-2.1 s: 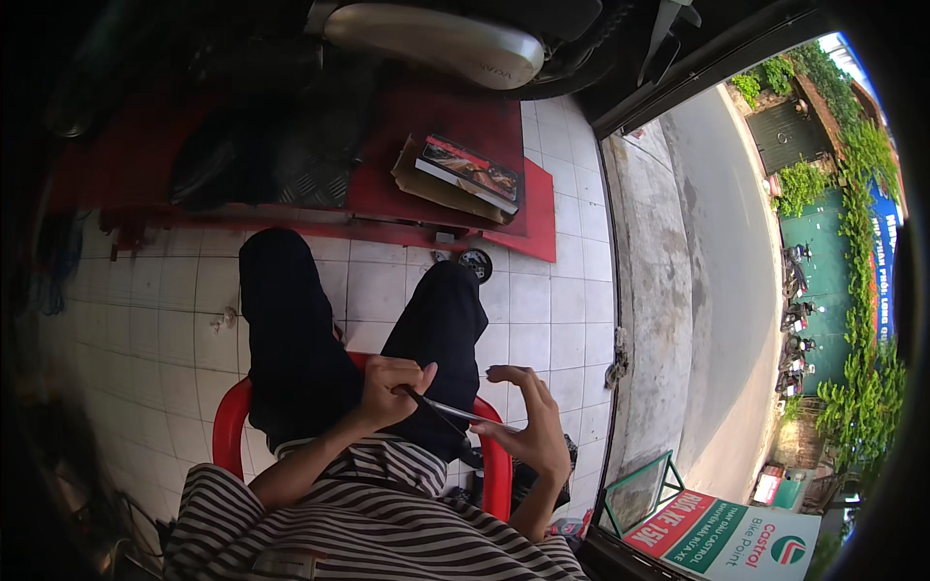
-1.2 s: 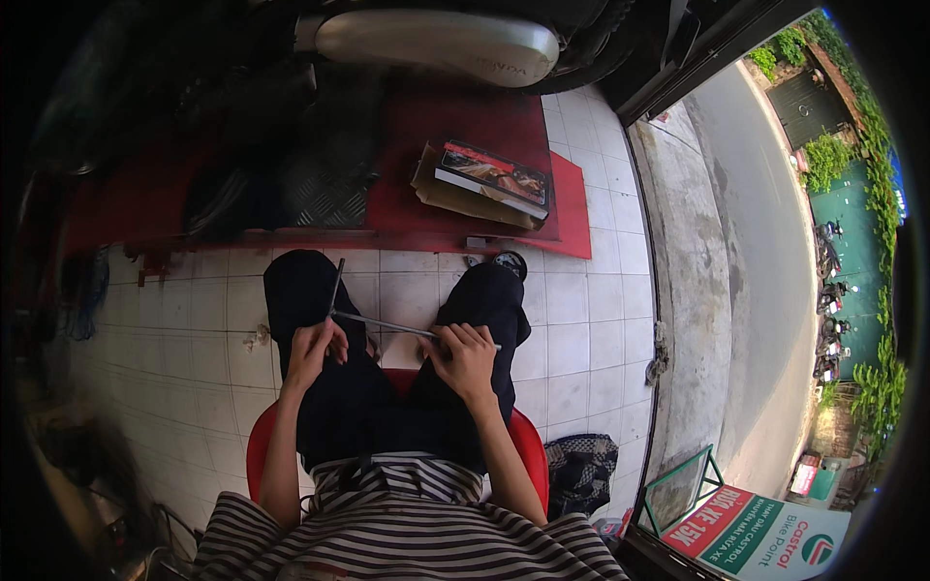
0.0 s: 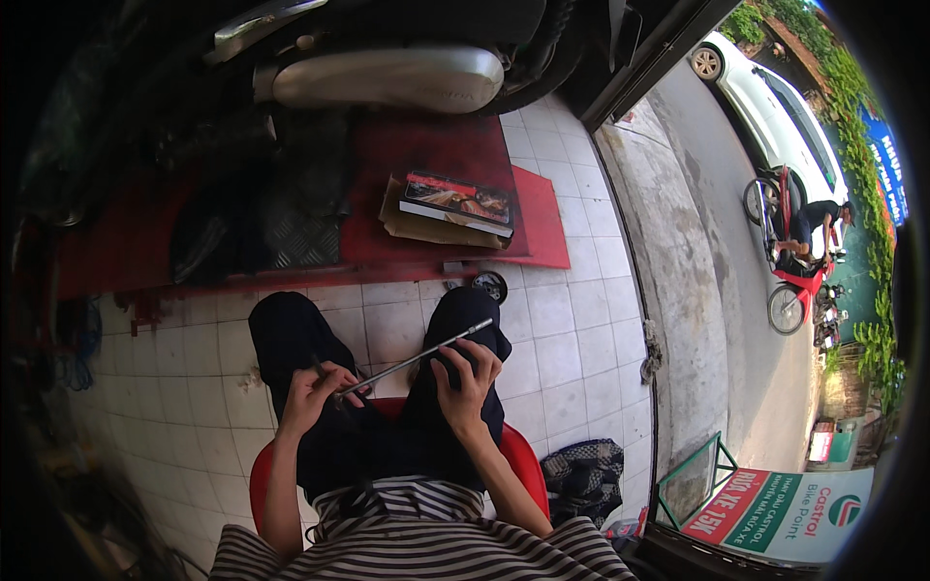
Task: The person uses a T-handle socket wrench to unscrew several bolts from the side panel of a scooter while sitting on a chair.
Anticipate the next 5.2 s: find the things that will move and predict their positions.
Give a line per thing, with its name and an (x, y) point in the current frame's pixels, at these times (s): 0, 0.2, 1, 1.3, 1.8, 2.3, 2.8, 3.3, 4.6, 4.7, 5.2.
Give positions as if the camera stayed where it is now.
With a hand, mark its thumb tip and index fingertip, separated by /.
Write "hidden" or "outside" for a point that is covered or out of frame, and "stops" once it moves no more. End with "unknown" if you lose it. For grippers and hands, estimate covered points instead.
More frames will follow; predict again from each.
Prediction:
metal T-handle socket wrench: (414, 359) (436, 321) (543, 300) (546, 299) (568, 273) (531, 150) (525, 139) (532, 130) (522, 121) (531, 126) (535, 143)
left hand: (341, 369)/(354, 383) (406, 395)/(414, 391) (480, 430)/(504, 388) (486, 427)/(494, 370) (490, 377)/(503, 335) (530, 115)/(543, 131) (524, 104)/(536, 119) (512, 109)/(520, 120) (617, 177)/(577, 192) (625, 221)/(587, 209) (606, 246)/(548, 243)
right hand: (434, 362)/(448, 348) (444, 392)/(466, 358) (502, 383)/(512, 346) (506, 418)/(524, 333) (548, 334)/(544, 302) (538, 211)/(529, 189) (536, 200)/(531, 174) (536, 208)/(540, 165) (514, 236)/(512, 242) (523, 252)/(522, 250) (543, 289)/(550, 279)

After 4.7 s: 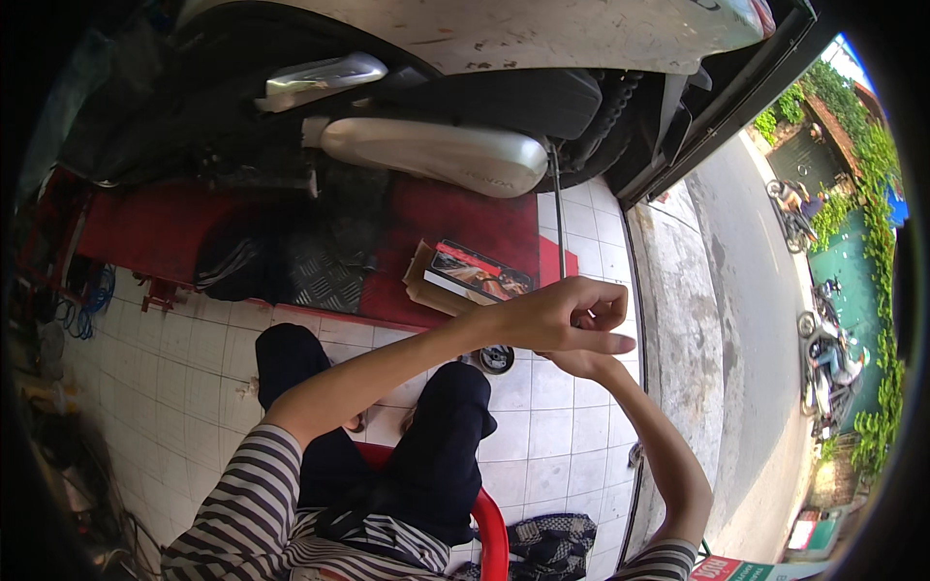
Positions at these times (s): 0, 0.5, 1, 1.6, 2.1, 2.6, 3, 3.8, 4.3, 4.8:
metal T-handle socket wrench: (561, 232) (562, 246) (563, 238) (557, 237) (555, 238) (480, 239) (526, 429) (543, 402) (550, 390) (565, 256)
left hand: (625, 355)/(594, 333) (600, 380)/(549, 364) (598, 368)/(553, 373) (584, 374)/(544, 372) (588, 371)/(540, 353) (477, 296)/(441, 309) (549, 535)/(500, 504) outside (456, 406)/(451, 393) (564, 245)/(572, 256)
right hand: (530, 347)/(529, 343) (540, 387)/(549, 377) (551, 380)/(560, 371) (545, 376)/(549, 369) (528, 372)/(540, 371) (591, 356)/(613, 376) (587, 405)/(567, 430) (431, 567)/(419, 544) (554, 474)/(533, 495) (579, 322)/(555, 354)

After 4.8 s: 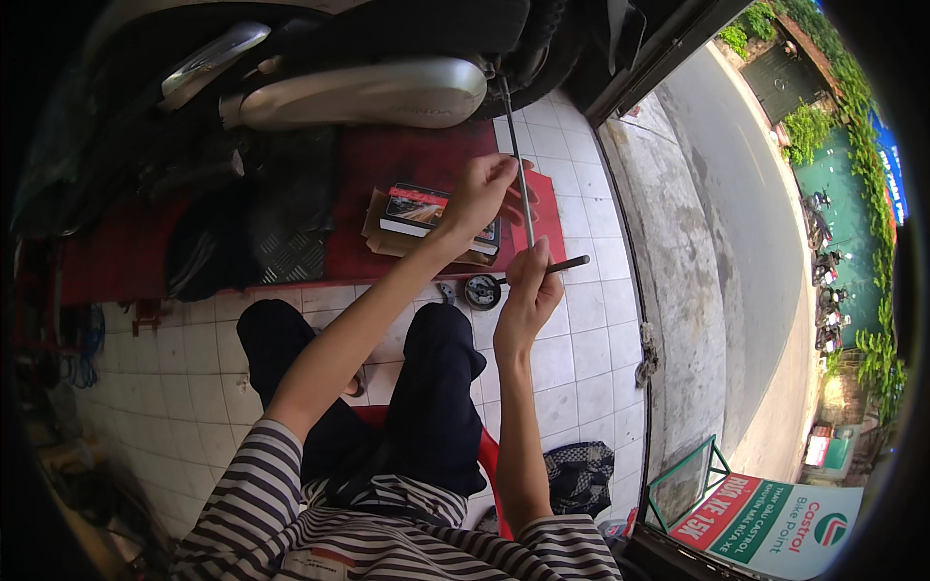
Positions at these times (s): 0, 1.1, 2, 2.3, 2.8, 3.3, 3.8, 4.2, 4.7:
metal T-handle socket wrench: (520, 174) (519, 160) (506, 153) (511, 154) (516, 156) (512, 155) (511, 163) (570, 281) (564, 267)
left hand: (518, 163)/(531, 174) (505, 147)/(506, 148) (591, 243)/(527, 264) (590, 287)/(522, 289) (572, 297)/(509, 278) (560, 312)/(506, 289) (575, 310)/(568, 263) (308, 333)/(301, 333) (292, 352)/(297, 356)
right hand: (546, 243)/(526, 282) (543, 223)/(525, 251) (507, 271)/(497, 258) (514, 311)/(524, 306) (535, 318)/(550, 312) (514, 311)/(529, 307) (510, 244)/(505, 251) (594, 352)/(550, 368) (614, 360)/(584, 391)

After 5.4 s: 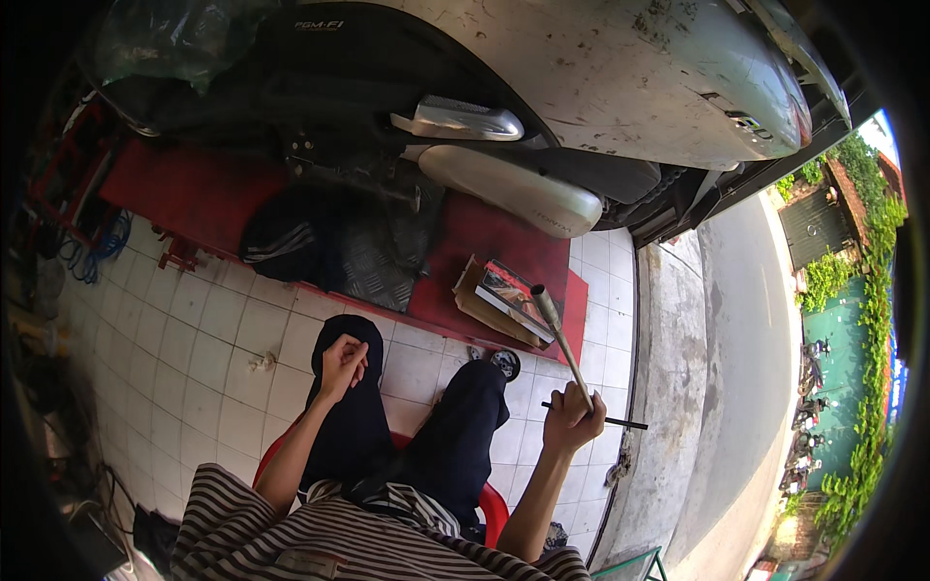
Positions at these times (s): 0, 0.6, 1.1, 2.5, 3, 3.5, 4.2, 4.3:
metal T-handle socket wrench: (564, 346) (610, 378) (551, 361) (489, 280) (502, 284) stops
right hand: (597, 398)/(582, 418) (596, 428)/(576, 451) (558, 412)/(536, 429) (485, 317)/(476, 330) (509, 322)/(491, 332) (507, 327)/(484, 340) (504, 324)/(483, 332) (508, 324)/(486, 333)

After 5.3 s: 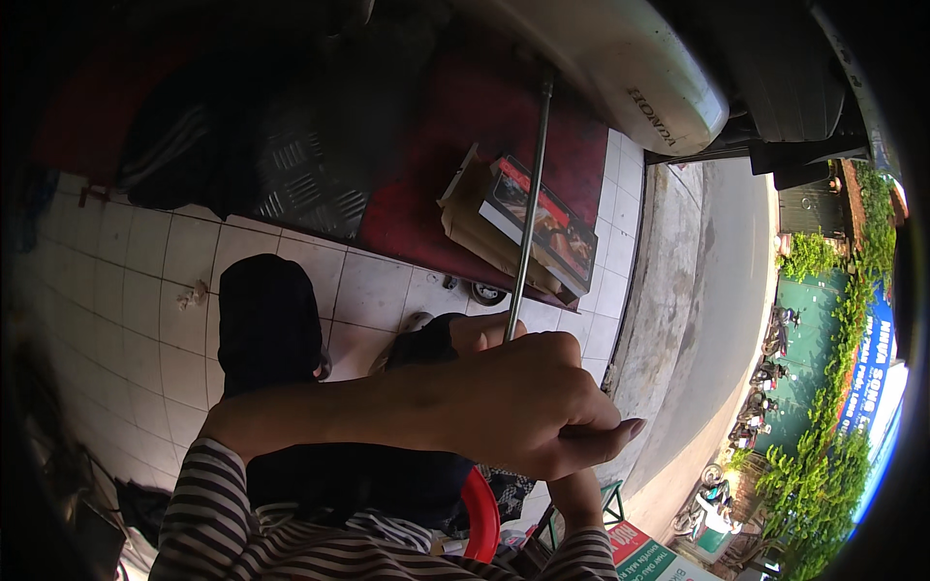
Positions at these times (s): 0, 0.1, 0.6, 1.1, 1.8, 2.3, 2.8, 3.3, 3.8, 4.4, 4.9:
metal T-handle socket wrench: (530, 225) (527, 222) (535, 211) (527, 214) (514, 210) (528, 209) (535, 208) (515, 218) (495, 222) (500, 222) (501, 208)
left hand: (620, 442)/(550, 446) (609, 446)/(540, 448) (584, 476)/(517, 444) (558, 486)/(504, 453) (530, 479)/(467, 437) (551, 488)/(495, 455) (542, 493)/(499, 462) (555, 471)/(498, 446) (490, 174)/(498, 170) (522, 176)/(533, 191) (524, 153)/(539, 172)
right hand: (435, 340)/(439, 337) (446, 357)/(447, 351) (466, 378)/(453, 358) (467, 381)/(447, 357) (432, 375)/(437, 363) (455, 386)/(447, 368) (461, 391)/(445, 373) (433, 368)/(439, 348) (473, 284)/(474, 268) (469, 315)/(476, 301) (459, 294)/(479, 279)

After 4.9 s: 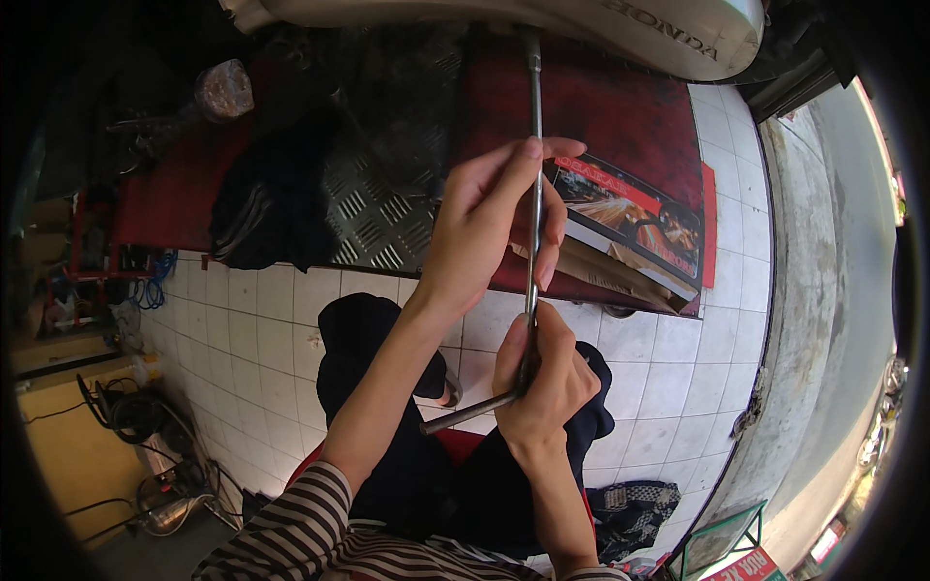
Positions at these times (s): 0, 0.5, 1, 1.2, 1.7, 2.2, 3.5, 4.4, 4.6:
metal T-handle socket wrench: (538, 211) (528, 222) (546, 210) (519, 215) (531, 220) (552, 212) (518, 217) (527, 232) (582, 322)
left hand: (530, 138)/(577, 155) (516, 99)/(542, 145) (341, 339)/(397, 379) (379, 311)/(363, 378) (439, 369)/(395, 400) (427, 450)/(376, 410) (394, 370)/(389, 388) (525, 194)/(549, 195) (582, 288)/(590, 285)
right hand: (518, 320)/(535, 300) (509, 318)/(537, 281) (530, 329)/(556, 288) (509, 325)/(543, 294) (535, 383)/(561, 386) (546, 411)/(576, 410) (505, 380)/(574, 390) (461, 377)/(543, 337) (515, 426)/(593, 403)

